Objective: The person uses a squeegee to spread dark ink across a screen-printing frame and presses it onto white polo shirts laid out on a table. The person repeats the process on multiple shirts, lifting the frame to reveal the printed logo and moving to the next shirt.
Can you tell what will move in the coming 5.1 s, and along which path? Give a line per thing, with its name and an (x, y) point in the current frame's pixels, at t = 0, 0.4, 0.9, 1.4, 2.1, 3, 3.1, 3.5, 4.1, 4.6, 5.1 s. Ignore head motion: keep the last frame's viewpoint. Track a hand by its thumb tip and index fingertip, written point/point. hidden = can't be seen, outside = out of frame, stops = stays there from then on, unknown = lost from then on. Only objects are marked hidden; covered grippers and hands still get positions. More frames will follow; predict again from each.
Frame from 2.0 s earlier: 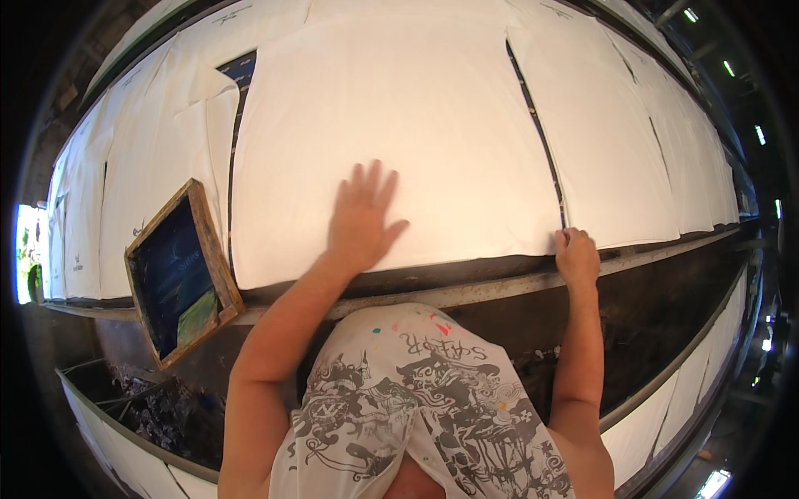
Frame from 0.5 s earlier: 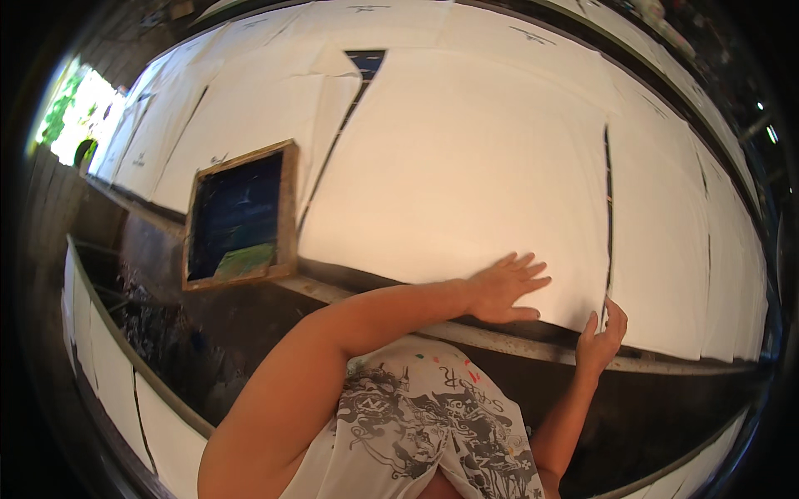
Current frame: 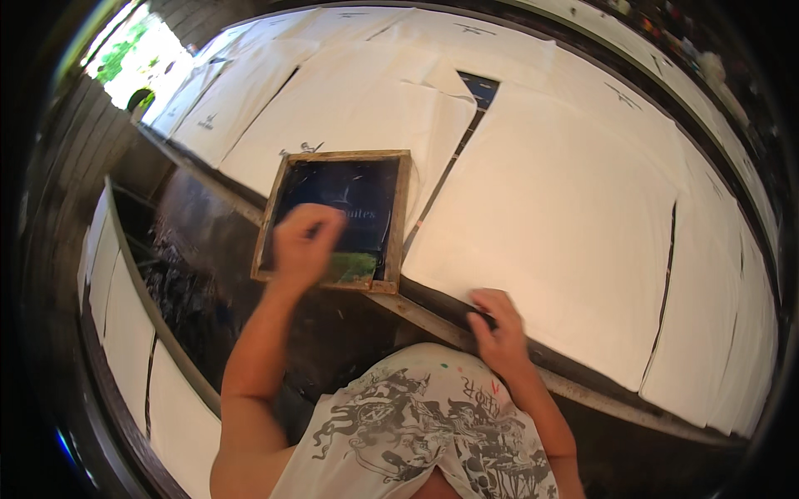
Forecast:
wooden screen-printing frame: (335, 221) (336, 224) (334, 225) (345, 220) (547, 210) (555, 285) (552, 287) (550, 286) (548, 290) (551, 290) (558, 294)
green squeegee: (351, 268) (351, 268) (351, 268) (351, 268) (351, 268) (351, 268) (351, 268) (351, 268) (351, 268) (351, 268) (549, 350)
left hand: (336, 220)/(336, 217) (262, 238)/(261, 217) (261, 247)/(261, 220) (257, 246)/(258, 225) (428, 199)/(420, 157) (480, 287)/(485, 276) (480, 289)/(486, 280) (481, 291)/(483, 283) (471, 285)/(471, 280) (476, 290)/(475, 285) (476, 275)/(484, 248)
right hand: (470, 316)/(472, 294) (385, 279)/(401, 255) (391, 275)/(402, 252) (395, 284)/(405, 252) (615, 300)/(624, 275) (595, 358)/(601, 343) (594, 360)/(601, 345) (593, 363)/(599, 348) (585, 357)/(593, 344) (591, 360)/(598, 347) (564, 374)/(564, 354)

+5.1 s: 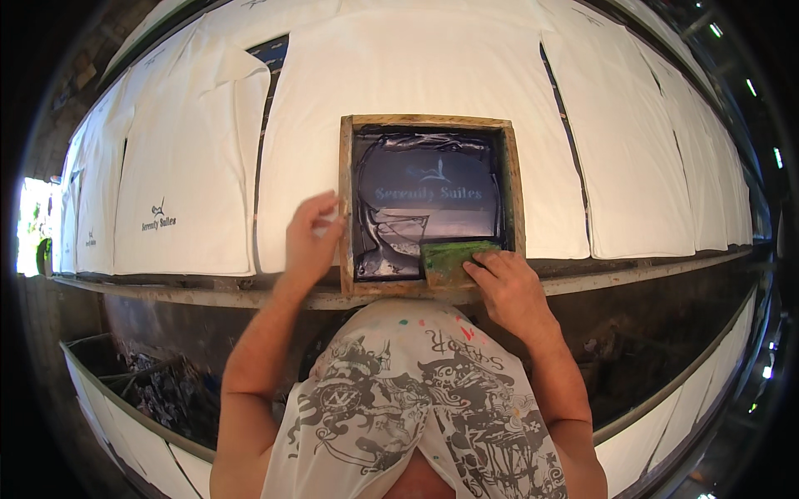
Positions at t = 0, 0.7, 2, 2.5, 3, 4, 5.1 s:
green squeegee: (459, 263) (469, 265) (412, 151) (446, 205) (454, 183) (487, 167) (410, 166)
left hand: (342, 228)/(335, 198) (342, 171)/(372, 121) (349, 171)/(378, 128) (344, 173)/(373, 127) (336, 175)/(369, 128) (347, 172)/(372, 126) (349, 172)/(373, 125)
right hand: (484, 284)/(471, 263) (496, 280)/(471, 261) (436, 157)/(414, 146) (478, 202)/(453, 195) (483, 185)/(459, 172) (486, 181)/(492, 173) (432, 172)/(411, 160)

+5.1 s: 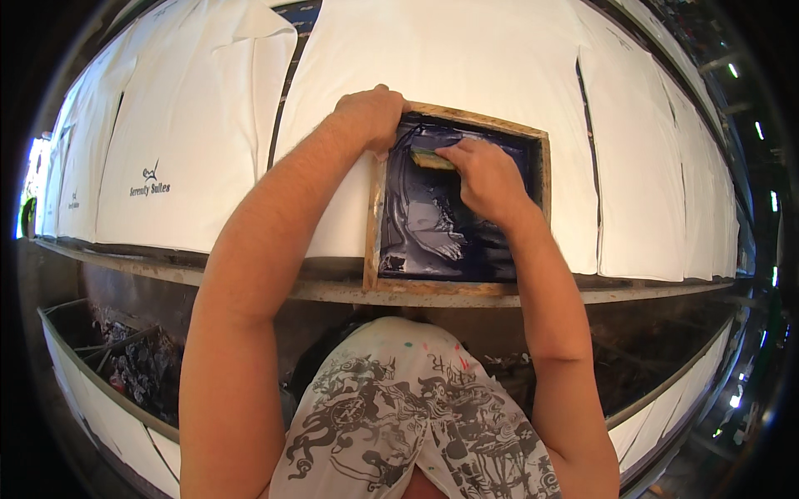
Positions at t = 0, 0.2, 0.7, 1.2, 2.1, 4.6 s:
green squeegee: (442, 160) (439, 213) (489, 159) (469, 212) (446, 156) (445, 142)
left hand: (375, 156)/(405, 109) (373, 156)/(401, 111) (369, 155)/(403, 107) (368, 155)/(401, 107) (374, 156)/(405, 108) (375, 174)/(384, 156)
right hand: (465, 169)/(445, 153) (462, 226)/(436, 206) (513, 174)/(492, 154) (501, 213)/(473, 200) (475, 168)/(449, 152) (470, 150)/(445, 137)

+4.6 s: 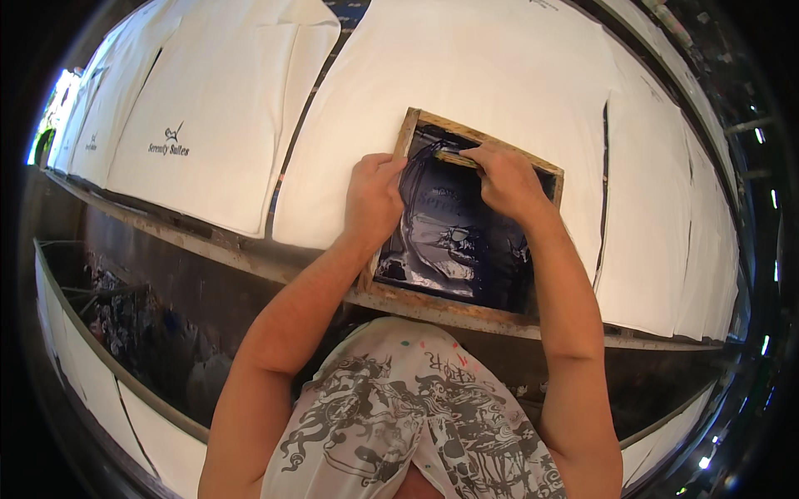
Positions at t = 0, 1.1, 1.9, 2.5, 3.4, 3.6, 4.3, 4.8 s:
green squeegee: (463, 158) (479, 267) (438, 240) (439, 177) (481, 268) (472, 258) (439, 228) (440, 192)
left hand: (390, 176)/(402, 161) (382, 170)/(394, 153) (394, 171)/(402, 156) (388, 172)/(393, 152) (379, 169)/(386, 156) (384, 168)/(391, 153) (392, 170)/(398, 156) (386, 171)/(392, 152)
right hand: (485, 170)/(464, 153) (493, 284)/(480, 261) (464, 258)/(439, 234) (466, 181)/(445, 170) (499, 284)/(485, 264) (503, 265)/(478, 251) (474, 239)/(448, 218) (468, 195)/(447, 186)

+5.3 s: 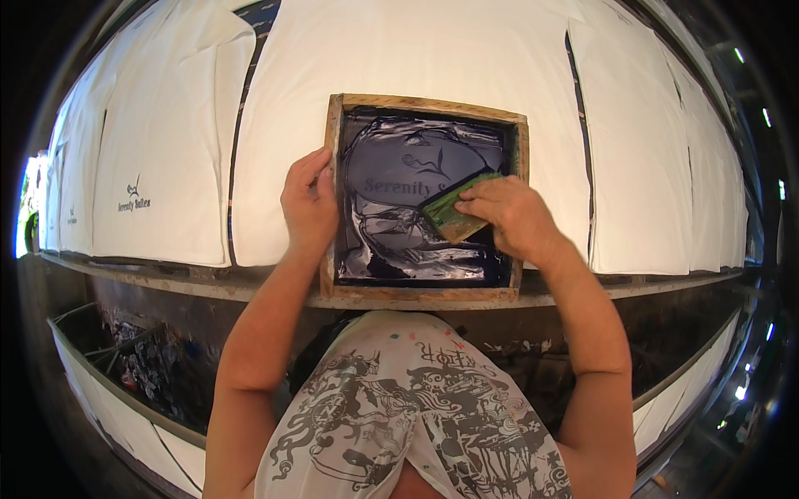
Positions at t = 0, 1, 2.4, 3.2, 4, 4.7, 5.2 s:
wooden screen-printing frame: (426, 200) (421, 192) (418, 181) (434, 197) stops
green squeegee: (461, 208) (447, 267) (456, 273) stops
white fabric piece: (633, 156) (633, 156) (633, 156) (633, 156) (626, 187) (624, 176) (630, 182)
left hand: (325, 170)/(327, 152) (320, 161)/(320, 145) (307, 151)/(309, 131) (593, 278)/(594, 274) (621, 271)/(624, 267) (612, 265)/(618, 259) (622, 270)/(629, 267)
right hand: (493, 214)/(464, 207) (440, 301)/(443, 271) (479, 399)/(477, 392) (605, 381)/(615, 376) (651, 304)/(655, 305) (651, 265)/(652, 267) (659, 270)/(662, 272)

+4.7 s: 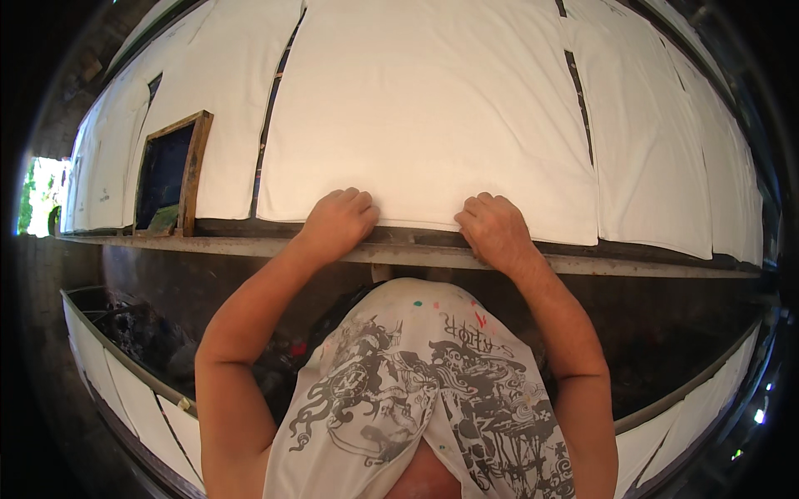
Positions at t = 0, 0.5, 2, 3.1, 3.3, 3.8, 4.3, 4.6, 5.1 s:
white fabric piece: (424, 112) (425, 115) (434, 116) (430, 87) (429, 88) (425, 107) (437, 114) (424, 112) (424, 110)
left hand: (364, 223)/(371, 214) (365, 226)/(375, 220) (351, 223)/(355, 210) (289, 153)/(321, 163) (287, 157)/(311, 174) (264, 190)/(249, 168) (334, 175)/(323, 172) (278, 200)/(261, 193) (278, 195)/(278, 198)
right hand: (472, 225)/(473, 228) (475, 228)/(481, 232) (574, 234)/(586, 242) (575, 183)/(574, 176) (579, 164)/(575, 157) (573, 223)/(569, 221) (574, 223)/(570, 225) (577, 228)/(575, 229) (583, 214)/(578, 211)

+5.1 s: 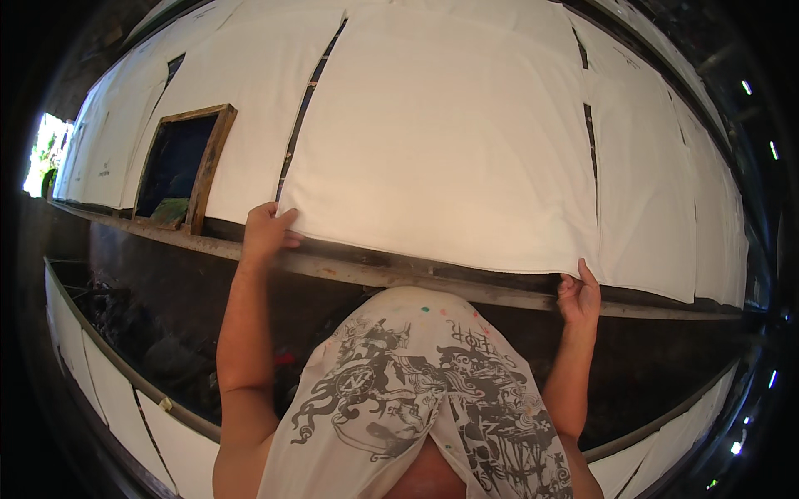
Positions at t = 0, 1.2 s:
white fabric piece: (447, 143) (448, 122)
left hand: (298, 206)/(295, 209) (295, 156)/(296, 165)
right hand: (582, 258)/(577, 255) (574, 210)/(569, 214)

